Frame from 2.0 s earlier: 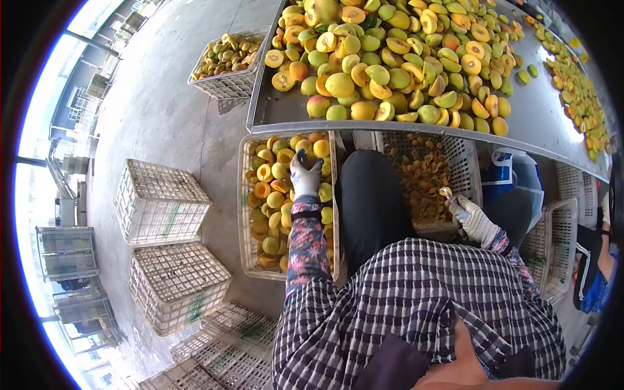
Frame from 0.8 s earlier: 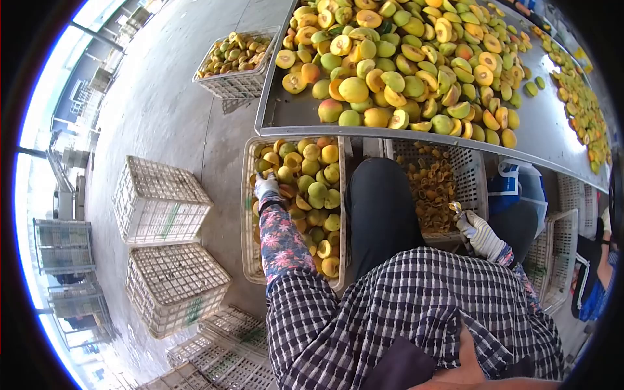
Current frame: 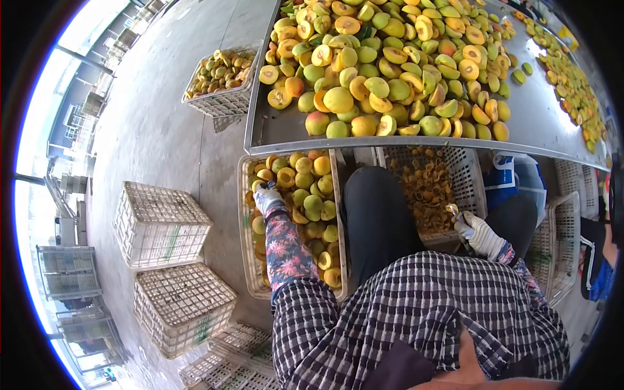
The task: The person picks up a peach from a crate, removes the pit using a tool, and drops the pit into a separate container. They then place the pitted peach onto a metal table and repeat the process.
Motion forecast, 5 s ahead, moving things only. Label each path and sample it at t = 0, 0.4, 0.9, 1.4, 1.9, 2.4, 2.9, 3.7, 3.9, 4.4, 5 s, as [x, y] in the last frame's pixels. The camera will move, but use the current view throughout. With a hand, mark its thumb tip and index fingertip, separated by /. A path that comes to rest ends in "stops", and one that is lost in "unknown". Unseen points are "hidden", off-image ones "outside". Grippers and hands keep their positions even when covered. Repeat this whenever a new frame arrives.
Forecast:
metal pitting tool: [453, 212] [449, 211] [458, 200] [463, 199] [467, 188] [461, 166] [452, 169] [453, 183] [451, 181] [443, 185] [447, 185]
yellow-green peach half: hidden hidden hidden [384, 117] [393, 115] [450, 158] [455, 163] [454, 170] [445, 169] [448, 176] [444, 172]
left hand: [273, 181]/[266, 184] [280, 192]/[273, 181] [329, 126]/[322, 114] [383, 128]/[394, 121] [389, 111]/[396, 95] [433, 137]/[450, 132] [457, 156]/[454, 143] [451, 158]/[454, 151] [435, 153]/[439, 148] [437, 146]/[448, 156] [431, 142]/[450, 158]
right hand: [458, 224]/[456, 226] [453, 222]/[450, 222] [459, 217]/[461, 200] [464, 216]/[465, 190] [467, 205]/[462, 195] [462, 186]/[472, 175] [454, 193]/[464, 178] [450, 195]/[451, 185] [446, 196]/[449, 186] [448, 204]/[443, 195] [450, 204]/[449, 185]

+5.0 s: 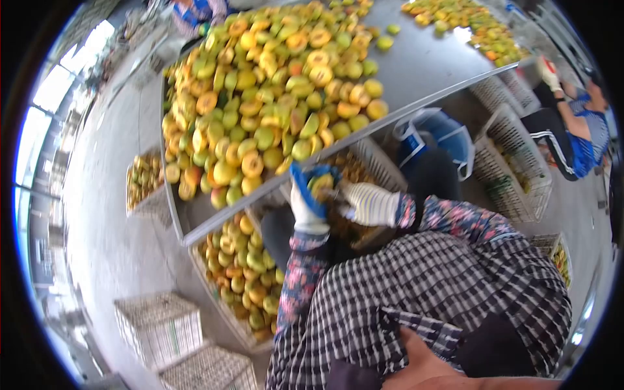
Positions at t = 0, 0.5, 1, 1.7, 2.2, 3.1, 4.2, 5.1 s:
metal pitting tool: [331, 195] [333, 203] [330, 208] [353, 196] [354, 201] [355, 207] [343, 166] [340, 190]
yellow-green peach half: [321, 186] [325, 196] [321, 195] [229, 289] hidden hidden hidden hidden
orange-yellow peach half: [252, 164] [252, 164] [252, 164] [252, 164] [252, 164] [251, 162] [332, 182] [332, 190]
left hand: [293, 171]/[321, 171] [298, 170]/[323, 178] [296, 166]/[319, 177] [232, 282]/[230, 283] [234, 260]/[223, 265] [254, 162]/[239, 171] [316, 174]/[328, 162] [310, 180]/[325, 173]
right hand: [342, 209]/[335, 192] [337, 216]/[336, 208] [334, 215]/[343, 220] [359, 205]/[363, 212] [358, 210]/[363, 215] [360, 218]/[367, 221] [348, 185]/[351, 171] [352, 201]/[352, 194]

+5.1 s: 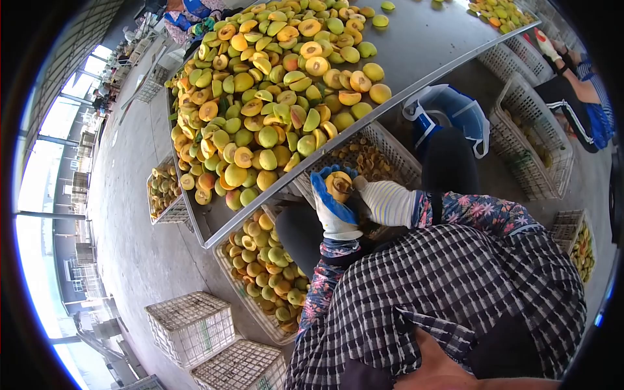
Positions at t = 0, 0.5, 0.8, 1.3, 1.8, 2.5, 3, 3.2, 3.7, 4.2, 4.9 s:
metal pitting tool: [346, 185] [346, 191] [351, 193] [354, 201] [352, 196] [348, 208] [344, 213] [361, 203] [370, 198] [360, 195] [353, 191]
orange-yellow peach half: [338, 185] [338, 187] [340, 189] [342, 195] [342, 189] [343, 195] [330, 205] [282, 229] [273, 319] hidden hidden
left hand: [313, 179]/[328, 170] [331, 180]/[334, 175] [327, 180]/[338, 173] [320, 171]/[343, 177] [324, 173]/[334, 170] [336, 175]/[340, 165] [305, 176]/[327, 182] [256, 215]/[274, 212] [272, 312]/[267, 314] [235, 214]/[225, 210] [233, 184]/[243, 168]
right hand: [359, 196]/[359, 188] [357, 207]/[356, 192] [360, 208]/[356, 192] [360, 211]/[354, 199] [353, 209]/[346, 209] [353, 202]/[356, 217] [354, 204]/[355, 225] [361, 188]/[361, 209] [370, 189]/[371, 205] [371, 195]/[374, 209] [361, 197]/[365, 208]

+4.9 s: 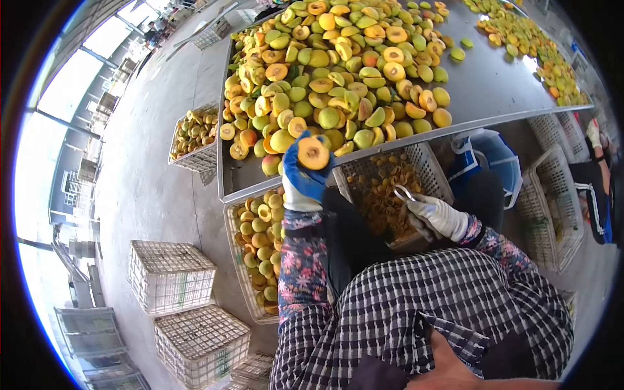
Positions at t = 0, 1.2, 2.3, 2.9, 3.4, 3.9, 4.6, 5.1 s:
orange-yellow peach half: [313, 153] [391, 182] [350, 194] [295, 273] [285, 301] hidden hidden hidden
left hand: [292, 146]/[304, 136] [376, 162]/[392, 163] [334, 167]/[351, 172] [281, 265]/[285, 258] [288, 300]/[282, 297] [296, 292]/[290, 288] [302, 293]/[296, 290] [306, 163]/[294, 155]
right hand: [409, 202]/[407, 214] [400, 211]/[397, 203] [414, 196]/[409, 218] [407, 190]/[408, 203] [408, 195]/[409, 207] [410, 201]/[411, 213] [414, 202]/[414, 214] [412, 206]/[411, 218]

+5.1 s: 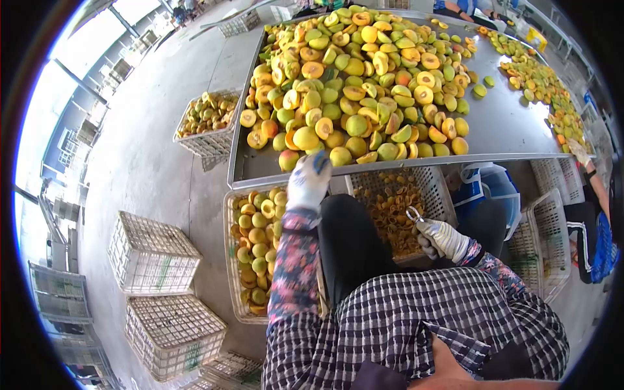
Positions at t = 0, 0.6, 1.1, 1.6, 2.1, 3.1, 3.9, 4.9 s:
metal pitting tool: [414, 214] [426, 198] [426, 169] [427, 182] [413, 192] [421, 203] [414, 212] [420, 213]
yellow peach half: [340, 156] [353, 149] [405, 177] [402, 178] [408, 184] [412, 197] [409, 202] [257, 277]
left hand: [326, 165]/[315, 155] [333, 138]/[352, 130] [418, 177]/[413, 163] [392, 162]/[402, 156] [399, 170]/[411, 165] [420, 185]/[419, 167] [410, 175]/[414, 188] [265, 274]/[261, 271]
right hand: [420, 222]/[417, 234] [429, 207]/[424, 217] [422, 188]/[427, 177] [428, 200]/[430, 189] [413, 208]/[414, 200] [425, 207]/[417, 224] [424, 211]/[417, 232] [427, 222]/[422, 227]

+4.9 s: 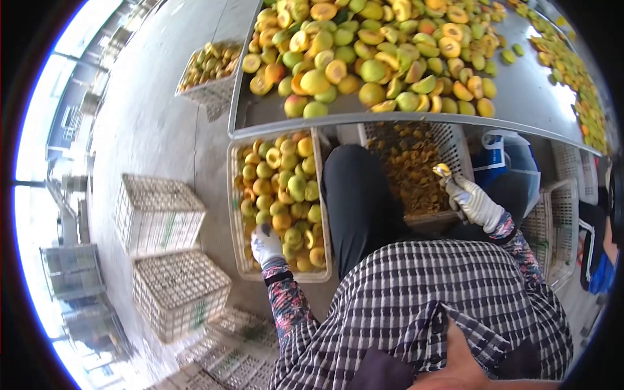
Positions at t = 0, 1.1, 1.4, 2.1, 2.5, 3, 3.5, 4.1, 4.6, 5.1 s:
metal pitting tool: [443, 173] [453, 153] [456, 148] [430, 158] [437, 166] [436, 167] [435, 172] [445, 169] [453, 171] [442, 175]
yellow peach half: [384, 107] [405, 124] [413, 132] [422, 153] [428, 153] [432, 155] [431, 162] [436, 161] [324, 169] [308, 263]
left hand: [272, 227]/[267, 224] [392, 107]/[406, 101] [398, 113]/[427, 117] [416, 131]/[432, 134] [421, 134]/[435, 136] [423, 129]/[441, 140] [441, 147]/[442, 146] [434, 126]/[448, 148] [302, 148]/[322, 145] [315, 272]/[305, 254]
right hand: [449, 184]/[443, 188] [454, 174]/[458, 142] [455, 164]/[461, 138] [434, 178]/[441, 167] [434, 179]/[440, 169] [434, 182]/[432, 180] [435, 187]/[433, 176] [456, 171]/[445, 192] [454, 180]/[450, 187] [444, 182]/[443, 188]

